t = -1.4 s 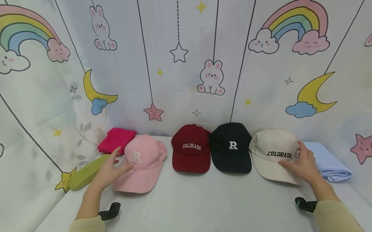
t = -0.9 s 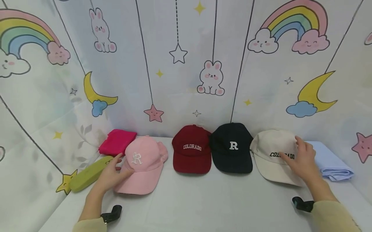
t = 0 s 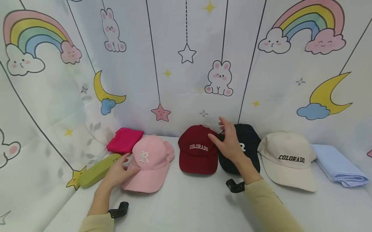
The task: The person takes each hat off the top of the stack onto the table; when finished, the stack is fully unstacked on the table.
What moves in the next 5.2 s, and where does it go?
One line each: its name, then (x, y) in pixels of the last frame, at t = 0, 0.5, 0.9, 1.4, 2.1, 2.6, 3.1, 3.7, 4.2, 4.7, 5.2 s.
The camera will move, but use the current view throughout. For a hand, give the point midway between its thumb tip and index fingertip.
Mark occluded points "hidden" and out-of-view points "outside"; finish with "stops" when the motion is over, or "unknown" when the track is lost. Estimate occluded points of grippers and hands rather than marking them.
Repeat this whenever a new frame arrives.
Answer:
pink baseball cap: (149, 163) (149, 163) (149, 163) (148, 162) (149, 160) (153, 158) (155, 154) (157, 149) (158, 147) stops
left hand: (135, 162) (136, 162) (136, 162) (136, 162) (138, 161) (142, 158) (145, 154) (146, 149) (147, 147) stops
right hand: (216, 127) (179, 139) (164, 154) (160, 157) (163, 151) (167, 149) (170, 147) (170, 142) (170, 140) (171, 140) (175, 140)

